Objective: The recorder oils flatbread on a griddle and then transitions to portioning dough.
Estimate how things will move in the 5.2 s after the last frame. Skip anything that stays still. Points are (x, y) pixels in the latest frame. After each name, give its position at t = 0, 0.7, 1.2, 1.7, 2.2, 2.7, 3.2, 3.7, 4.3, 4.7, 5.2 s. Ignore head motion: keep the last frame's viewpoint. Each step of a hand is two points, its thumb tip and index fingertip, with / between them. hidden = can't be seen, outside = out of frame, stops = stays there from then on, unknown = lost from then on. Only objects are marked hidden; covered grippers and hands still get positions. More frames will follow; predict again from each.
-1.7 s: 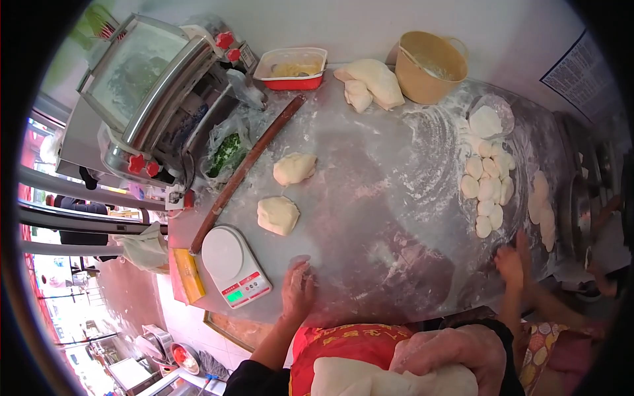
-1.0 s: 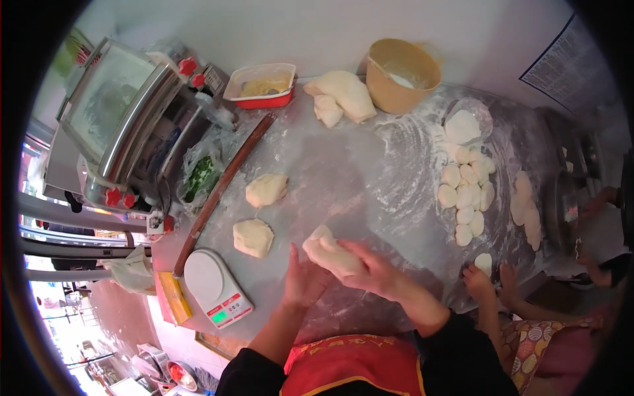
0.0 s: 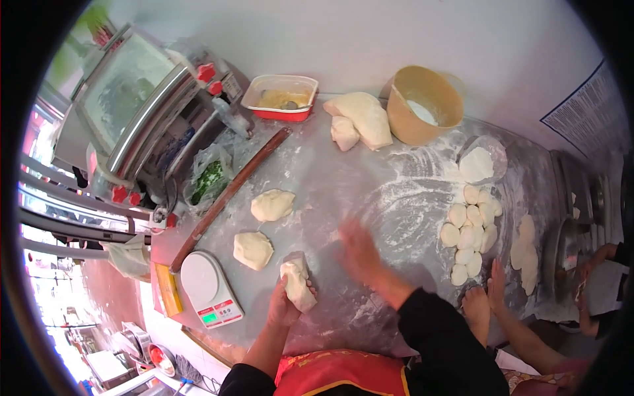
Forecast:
oblong dough piece: (297, 283) (341, 268) (344, 273) (347, 279) (331, 293) (315, 305) (306, 308) stops
oval dough piece: (272, 205) (272, 205) (272, 205) (272, 205) (272, 205) (272, 205) (319, 244) (326, 236) (334, 227) (300, 203) (300, 203)
rounded dough piece: (253, 249) (253, 249) (253, 249) (253, 249) (253, 249) (253, 249) (253, 249) (253, 249) (253, 249) (264, 248) (291, 252)
left hand: (283, 276)/(302, 271) (325, 251)/(325, 246) (344, 287)/(342, 267) (332, 280)/(330, 269) (350, 262)/(347, 240) (312, 304)/(308, 288) (293, 269)/(288, 254) (342, 252)/(338, 228) (317, 241)/(313, 223) (271, 250)/(257, 232) (342, 266)/(338, 244)
right hand: (343, 253)/(349, 227) (353, 257)/(353, 240) (346, 297)/(348, 275) (363, 285)/(365, 271) (343, 263)/(352, 241) (303, 247)/(305, 220) (328, 250)/(320, 232) (335, 252)/(343, 229) (341, 244)/(344, 225) (278, 265)/(275, 237) (333, 270)/(340, 245)

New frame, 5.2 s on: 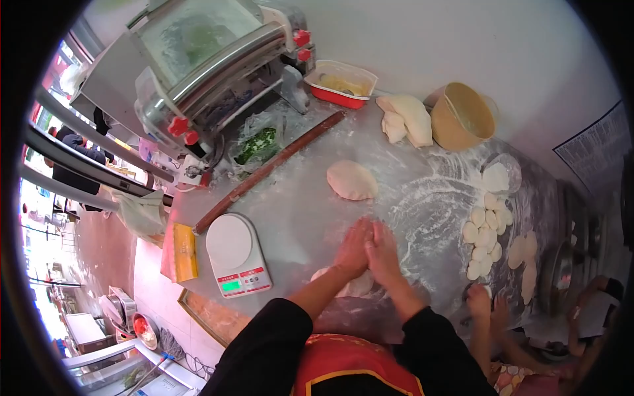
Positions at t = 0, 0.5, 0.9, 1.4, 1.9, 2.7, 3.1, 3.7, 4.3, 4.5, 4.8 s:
oblong dough piece: (349, 283) (349, 283) (349, 283) (349, 283) (304, 263) (297, 267) (297, 267) (299, 250) (302, 202) stops
rounded dough piece: (328, 226) (351, 233) (356, 235) (363, 237) (372, 240) (394, 242) (412, 227) (405, 231) (424, 263) (406, 261) (368, 275)
left hand: (373, 246)/(371, 225) (337, 221)/(334, 211) (397, 228)/(397, 215) (367, 283)/(371, 263) (311, 259)/(306, 242) (382, 243)/(381, 223) (388, 235)/(384, 217) (316, 257)/(313, 232) (304, 271)/(305, 253) (267, 266)/(267, 251) (288, 272)/(290, 254)
right hand: (367, 247)/(377, 224) (371, 232)/(380, 211) (417, 235)/(418, 221) (375, 234)/(386, 214) (390, 246)/(391, 237) (399, 240)/(409, 220) (416, 237)/(420, 226) (396, 239)/(399, 219) (427, 265)/(432, 257) (409, 276)/(410, 271) (372, 282)/(376, 266)

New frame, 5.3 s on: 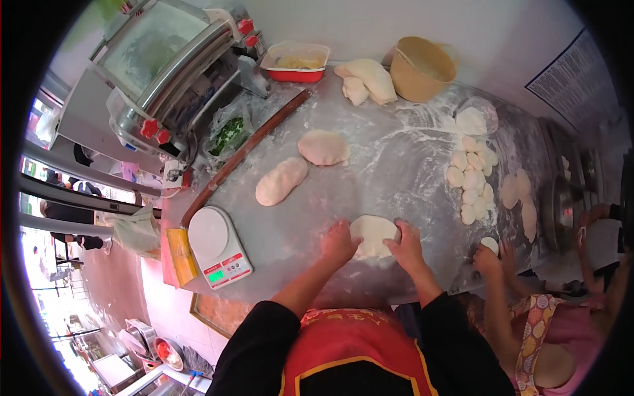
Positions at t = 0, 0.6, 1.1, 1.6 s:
rounded dough piece: (373, 237) (286, 217) (291, 210) (262, 140)
left hand: (357, 238)/(347, 224) (269, 224)/(268, 221) (275, 215)/(275, 214) (241, 129)/(232, 115)
right hand: (386, 239)/(396, 218) (387, 260)/(381, 244) (343, 207)/(350, 184) (272, 144)/(278, 130)

